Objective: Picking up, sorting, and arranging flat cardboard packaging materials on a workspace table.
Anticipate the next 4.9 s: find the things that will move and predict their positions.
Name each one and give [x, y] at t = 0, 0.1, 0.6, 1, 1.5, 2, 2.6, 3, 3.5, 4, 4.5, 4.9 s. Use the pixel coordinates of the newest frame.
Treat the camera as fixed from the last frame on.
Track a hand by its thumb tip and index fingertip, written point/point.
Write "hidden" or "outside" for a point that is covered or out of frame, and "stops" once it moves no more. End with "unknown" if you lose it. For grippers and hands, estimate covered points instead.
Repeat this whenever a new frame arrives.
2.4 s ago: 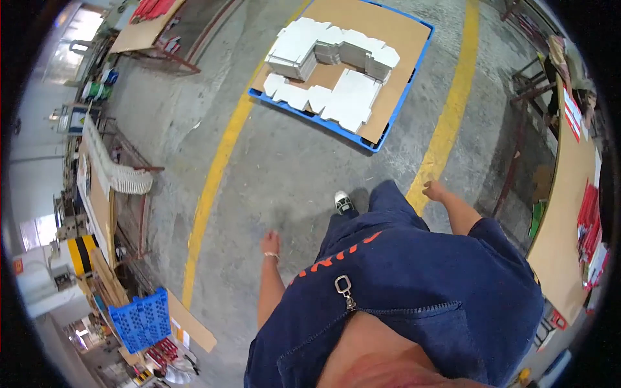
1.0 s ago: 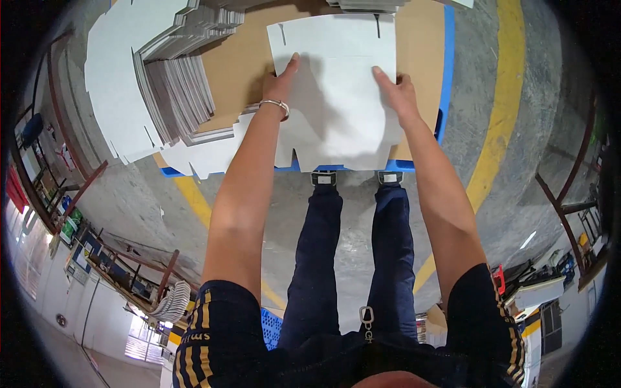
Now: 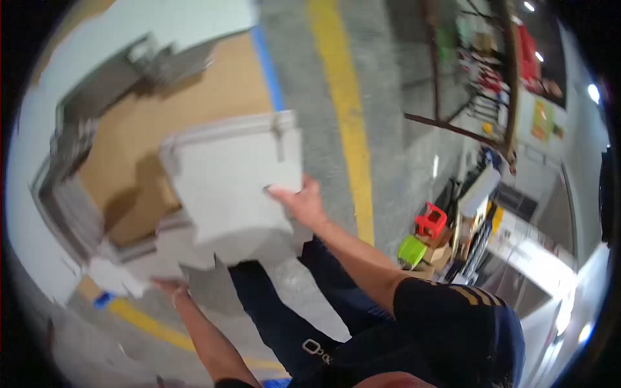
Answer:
thick stack of white die-cut cardboard blanks: [218, 209] [208, 219] [463, 358] [514, 310] [518, 283] [538, 246] [544, 199] [544, 172] [527, 144] [537, 148] stops
left hand: [164, 259]/[175, 244] [146, 291]/[152, 284] [209, 334]/[230, 287] [515, 265]/[491, 228] [529, 212]/[513, 207] [543, 181]/[530, 177] [537, 170]/[524, 164] [530, 157]/[515, 155] [515, 177]/[510, 179] [532, 126]/[529, 119] [535, 126]/[528, 120] [541, 130]/[536, 118]
right hand: [288, 183]/[298, 174] [270, 199]/[284, 175] [504, 315]/[505, 293] [506, 313]/[503, 305] [489, 295]/[482, 293] [502, 272]/[495, 266] [528, 196]/[521, 192] [536, 157]/[528, 155] [527, 117]/[523, 115] stops

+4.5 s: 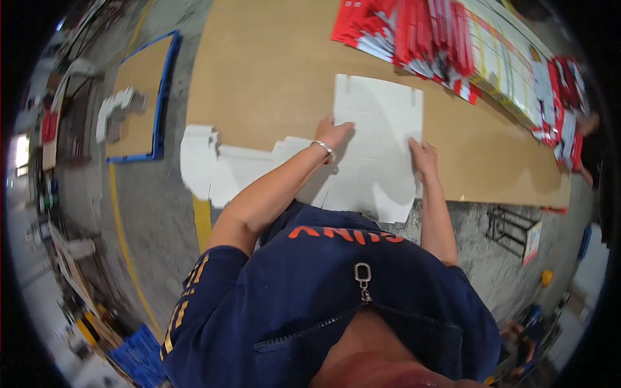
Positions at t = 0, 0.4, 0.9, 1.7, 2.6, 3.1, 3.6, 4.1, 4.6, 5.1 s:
thick stack of white die-cut cardboard blanks: [349, 170] [349, 167] [334, 163] [334, 160] [320, 157] [325, 155] [323, 153] [327, 144] [332, 136] [332, 136]
thin stack of white die-cut cardboard blanks: hidden hidden hidden hidden hidden hidden hidden hidden [322, 139] [311, 147]
left hand: [351, 125]/[336, 119] [363, 125]/[347, 103] [278, 164]/[273, 140] [269, 159]/[263, 140] [283, 136]/[273, 116] [335, 111]/[330, 116] [331, 108]/[330, 108] [330, 101]/[324, 100] [308, 127]/[310, 104] [253, 170]/[244, 153]
right hand: [410, 141]/[411, 146] [416, 140]/[418, 144] [411, 142]/[418, 143] [403, 141]/[411, 142] [392, 142]/[406, 146] [390, 139]/[405, 146] [399, 128]/[407, 138] [414, 118]/[414, 123] [407, 118]/[407, 117] [410, 131]/[409, 128]

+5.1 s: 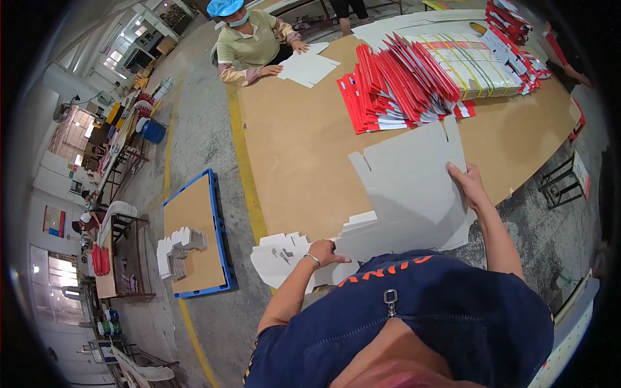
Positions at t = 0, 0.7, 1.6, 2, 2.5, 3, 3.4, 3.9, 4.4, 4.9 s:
thin stack of white die-cut cardboard blanks: [390, 221] [403, 215] [443, 234] [523, 246] [555, 214] [565, 148] [569, 125] [564, 116] [564, 116] [571, 142]
left hand: [348, 263]/[332, 254] [347, 247]/[339, 236] [383, 262]/[360, 261] [468, 266]/[445, 259] [524, 218]/[504, 208] [532, 159]/[514, 156] [555, 138]/[542, 139] [551, 130]/[543, 115] [538, 139]/[532, 126] [505, 287]/[496, 293]
right hand: [450, 167]/[447, 166] [481, 183]/[480, 170] [499, 160]/[495, 157] [542, 199]/[539, 200] [561, 208]/[558, 215] [569, 166]/[569, 172] [571, 136]/[572, 138] [563, 124]/[567, 119] [551, 118]/[552, 107] [527, 211]/[522, 211]

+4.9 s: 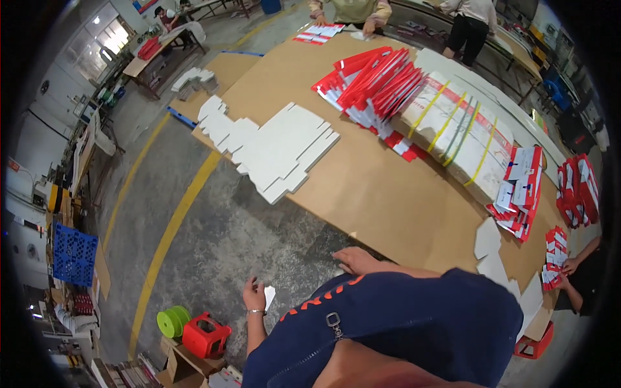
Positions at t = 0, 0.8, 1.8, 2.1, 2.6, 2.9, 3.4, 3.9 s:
left hand: [264, 284]/[257, 278] [275, 191]/[272, 177] [236, 175]/[235, 173] [230, 173]/[230, 173] [221, 169]/[223, 173] [211, 169]/[214, 173] [200, 206]/[202, 212] [226, 253]/[227, 247]
right hand: [341, 264]/[334, 252] [262, 138]/[260, 139] [228, 146]/[228, 146] [225, 147]/[225, 147] [224, 147]/[223, 146] [220, 147]/[220, 147] [221, 153]/[222, 153] [289, 180]/[297, 178]

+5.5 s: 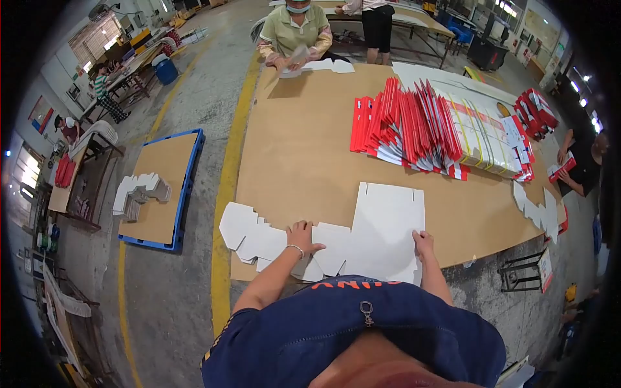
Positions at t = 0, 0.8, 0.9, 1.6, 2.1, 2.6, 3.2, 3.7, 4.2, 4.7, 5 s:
thick stack of white die-cut cardboard blanks: [354, 247] [361, 246] [367, 248] [358, 255] [360, 253] [366, 217] [371, 209] [377, 211] [370, 215] [367, 219] [364, 219]
left hand: [325, 248]/[311, 224] [326, 255]/[315, 235] [330, 257]/[323, 234] [321, 268]/[308, 254] [321, 270]/[306, 258] [308, 238]/[301, 226] [382, 227]/[359, 184] [400, 204]/[376, 169] [395, 199]/[380, 168] [349, 220]/[337, 188] [307, 235]/[300, 211]
right hand: [413, 231]/[415, 239] [426, 232]/[425, 232] [421, 240]/[424, 239] [409, 221]/[416, 225] [417, 221]/[422, 218] [446, 207]/[447, 199] [444, 197]/[442, 194] [470, 178]/[461, 157] [470, 173]/[459, 170] [472, 185]/[460, 180] [476, 199]/[464, 183]

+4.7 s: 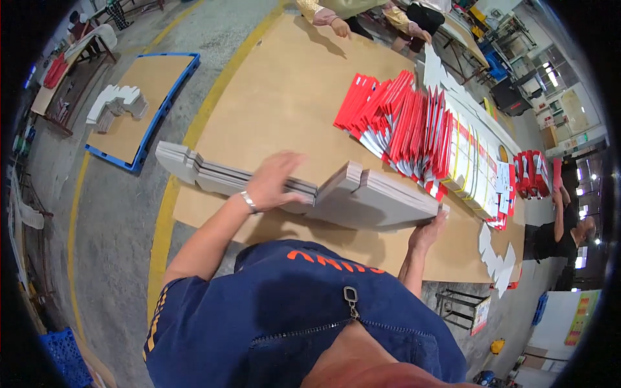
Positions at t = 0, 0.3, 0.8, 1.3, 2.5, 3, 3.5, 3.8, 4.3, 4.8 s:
thick stack of white die-cut cardboard blanks: [322, 204] [320, 200] [320, 205] [315, 206] [299, 238] [303, 240] [311, 246] [298, 238] [296, 241] [294, 236]
left hand: [303, 198]/[302, 160] [258, 195]/[258, 169] [259, 199]/[263, 177] [260, 203]/[261, 183] [259, 242]/[248, 231] [259, 240]/[249, 226] [221, 186]/[218, 172] [177, 187]/[174, 194] [172, 197]/[180, 199] [169, 193]/[178, 195]
right hand: [445, 212]/[436, 200] [444, 226]/[438, 204] [420, 232]/[417, 217] [400, 229]/[399, 223] [366, 225]/[371, 234] [369, 232]/[374, 242] [370, 229]/[374, 242] [371, 231]/[377, 243] [368, 233]/[374, 245] [366, 224]/[370, 239]

